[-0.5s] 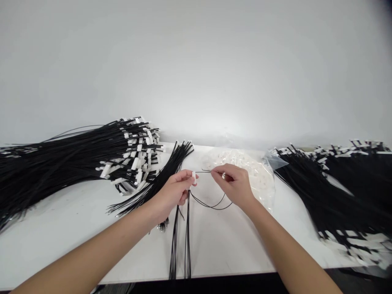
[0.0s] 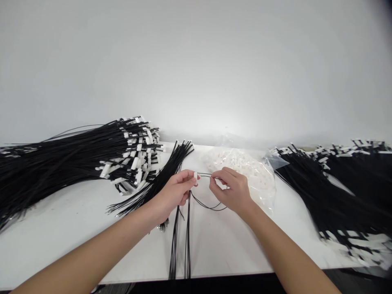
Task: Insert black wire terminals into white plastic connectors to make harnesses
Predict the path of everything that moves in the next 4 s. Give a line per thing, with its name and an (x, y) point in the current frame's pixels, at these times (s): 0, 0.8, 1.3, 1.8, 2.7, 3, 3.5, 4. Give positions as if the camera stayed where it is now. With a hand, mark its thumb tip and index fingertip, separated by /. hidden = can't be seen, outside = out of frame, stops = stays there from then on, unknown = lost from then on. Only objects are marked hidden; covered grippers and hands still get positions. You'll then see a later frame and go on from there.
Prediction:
white plastic connector: (195, 176) (197, 177) (198, 178) (201, 182) (204, 185) (204, 185) (204, 186) (195, 177)
black wire harness with white end: (192, 195) (192, 196) (193, 196) (195, 199) (196, 204) (196, 205) (197, 205) (194, 196)
left hand: (199, 177)/(199, 181) (201, 179)/(201, 181) (201, 179)/(200, 185) (203, 182)/(202, 190) (205, 185)/(201, 195) (207, 185)/(203, 194) (206, 186)/(203, 195) (197, 176)/(198, 181)

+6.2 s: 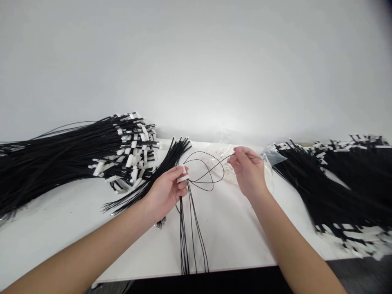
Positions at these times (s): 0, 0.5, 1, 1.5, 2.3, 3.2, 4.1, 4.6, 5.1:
white plastic connector: (184, 170) (190, 172) (193, 173) (194, 174) (195, 179) (186, 171) stops
black wire harness with white end: (189, 184) (192, 188) (193, 190) (192, 192) (191, 195) (187, 189) stops
left hand: (185, 168)/(187, 170) (192, 171)/(192, 174) (195, 173)/(195, 179) (195, 174)/(198, 178) (197, 179)/(197, 184) (188, 170)/(190, 175) stops
right hand: (237, 151)/(235, 153) (275, 137)/(266, 137) (211, 174)/(205, 176) (212, 175)/(207, 176) (210, 178)/(205, 179) (199, 191)/(192, 191) (220, 167)/(218, 167) (256, 142)/(249, 143) (210, 173)/(210, 177)

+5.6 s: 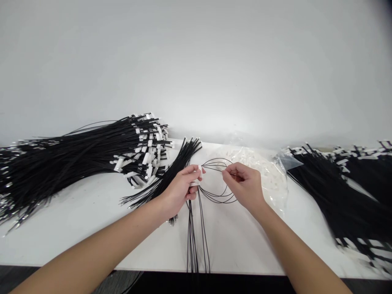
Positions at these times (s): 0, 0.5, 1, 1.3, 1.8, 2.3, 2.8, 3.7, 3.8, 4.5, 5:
white plastic connector: (200, 171) (202, 172) (205, 172) (212, 174) (245, 147) (220, 127) (225, 137) (227, 142) (227, 143) (223, 142) (223, 144)
black wire harness with white end: (200, 189) (200, 190) (200, 191) (204, 193) (231, 174) (219, 156) (224, 165) (223, 170) (223, 170) (221, 168) (217, 168)
left hand: (201, 170)/(204, 175) (205, 172)/(206, 177) (207, 172)/(207, 178) (215, 174)/(211, 180) (252, 149)/(239, 160) (224, 123)/(223, 133) (228, 135)/(228, 143) (230, 142)/(231, 149) (230, 143)/(231, 149) (227, 141)/(227, 149) (225, 143)/(224, 151)
right hand: (226, 174)/(227, 178) (227, 171)/(226, 174) (224, 173)/(221, 176) (224, 174)/(219, 174) (257, 151)/(248, 152) (228, 188)/(214, 180) (230, 183)/(220, 183) (228, 188)/(216, 193) (228, 189)/(216, 196) (238, 204)/(236, 186) outside

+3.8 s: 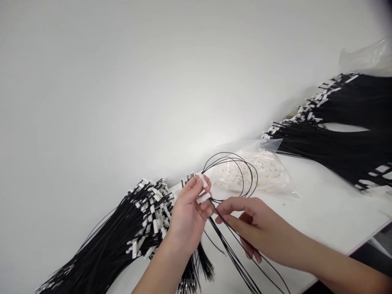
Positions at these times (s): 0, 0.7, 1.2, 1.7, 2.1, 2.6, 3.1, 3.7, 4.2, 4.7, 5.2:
white plastic connector: (203, 180) (201, 179) (201, 181) (203, 184) (210, 187) (210, 187) (210, 188) (217, 191) (224, 196) (200, 179) (202, 181)
black wire harness with white end: (213, 203) (210, 202) (208, 204) (205, 209) (209, 210) (211, 211) (211, 212) (214, 215) (220, 219) (209, 201) (207, 201)
left hand: (203, 179)/(209, 181) (202, 178)/(207, 181) (202, 180)/(206, 185) (205, 183)/(207, 189) (211, 185)/(216, 188) (212, 186)/(217, 189) (212, 186)/(217, 191) (220, 190)/(223, 199) (224, 191)/(227, 201) (201, 177)/(206, 179) (204, 180)/(208, 183)
right hand: (225, 217)/(222, 228) (237, 226)/(232, 208) (329, 145)/(320, 142) (252, 193)/(242, 183) (242, 195)/(235, 189) (245, 194)/(240, 192) (246, 193)/(239, 191) (242, 194)/(235, 192) (241, 193)/(233, 191) (236, 224)/(233, 232) (339, 130)/(321, 136)

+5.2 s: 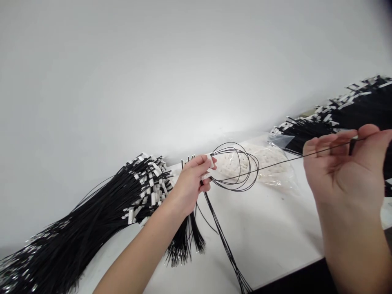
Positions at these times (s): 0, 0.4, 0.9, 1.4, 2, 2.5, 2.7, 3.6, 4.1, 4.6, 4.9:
white plastic connector: (210, 161) (220, 165) (223, 166) (224, 167) (238, 181) (212, 160) (206, 159) (213, 163) (211, 160) (217, 161) (218, 159)
black wire harness with white end: (213, 182) (219, 188) (220, 190) (220, 190) (231, 202) (220, 182) (216, 176) (214, 194) (215, 196) stops
left hand: (213, 161)/(216, 164) (222, 164)/(225, 170) (225, 165)/(228, 169) (227, 167)/(230, 174) (240, 178)/(243, 189) (215, 159)/(219, 163) (207, 157)/(211, 158) (215, 163)/(216, 169) (213, 158)/(215, 164) (218, 160)/(226, 156) (218, 159)/(226, 156)
right hand: (388, 127)/(364, 131) (259, 177)/(260, 176) (254, 178)/(255, 183) (256, 179)/(253, 177) (254, 181)/(247, 179) (251, 201)/(255, 201) (228, 208)/(226, 202) (223, 216)/(225, 221) (226, 211)/(226, 218) (227, 211)/(235, 221) (229, 204)/(234, 216)

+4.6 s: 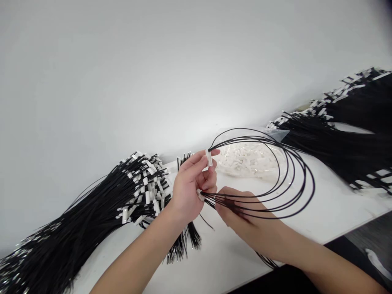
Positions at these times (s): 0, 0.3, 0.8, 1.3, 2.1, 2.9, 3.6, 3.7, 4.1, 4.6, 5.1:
white plastic connector: (209, 158) (209, 156) (195, 149) (207, 154) (214, 159) (216, 160) (216, 161) (218, 163) (225, 169) (216, 162) (201, 153)
black wire harness with white end: (209, 197) (210, 196) (198, 185) (208, 186) (209, 189) (208, 194) (206, 193) (208, 193) (210, 199) (209, 192) (203, 182)
left hand: (209, 157)/(218, 153) (209, 156)/(217, 153) (199, 151)/(201, 156) (211, 159)/(211, 156) (216, 159)/(215, 158) (217, 160)/(217, 165) (217, 161)/(218, 164) (218, 162)/(219, 164) (226, 167)/(229, 172) (217, 161)/(217, 164) (204, 153)/(203, 155)
right hand: (220, 208)/(228, 218) (222, 201)/(226, 213) (284, 210)/(286, 210) (385, 130)/(334, 138) (253, 174)/(250, 169) (250, 174)/(245, 171) (249, 176)/(242, 173) (249, 176)/(242, 173) (244, 181)/(237, 178) (244, 174)/(239, 162) (245, 176)/(243, 163)

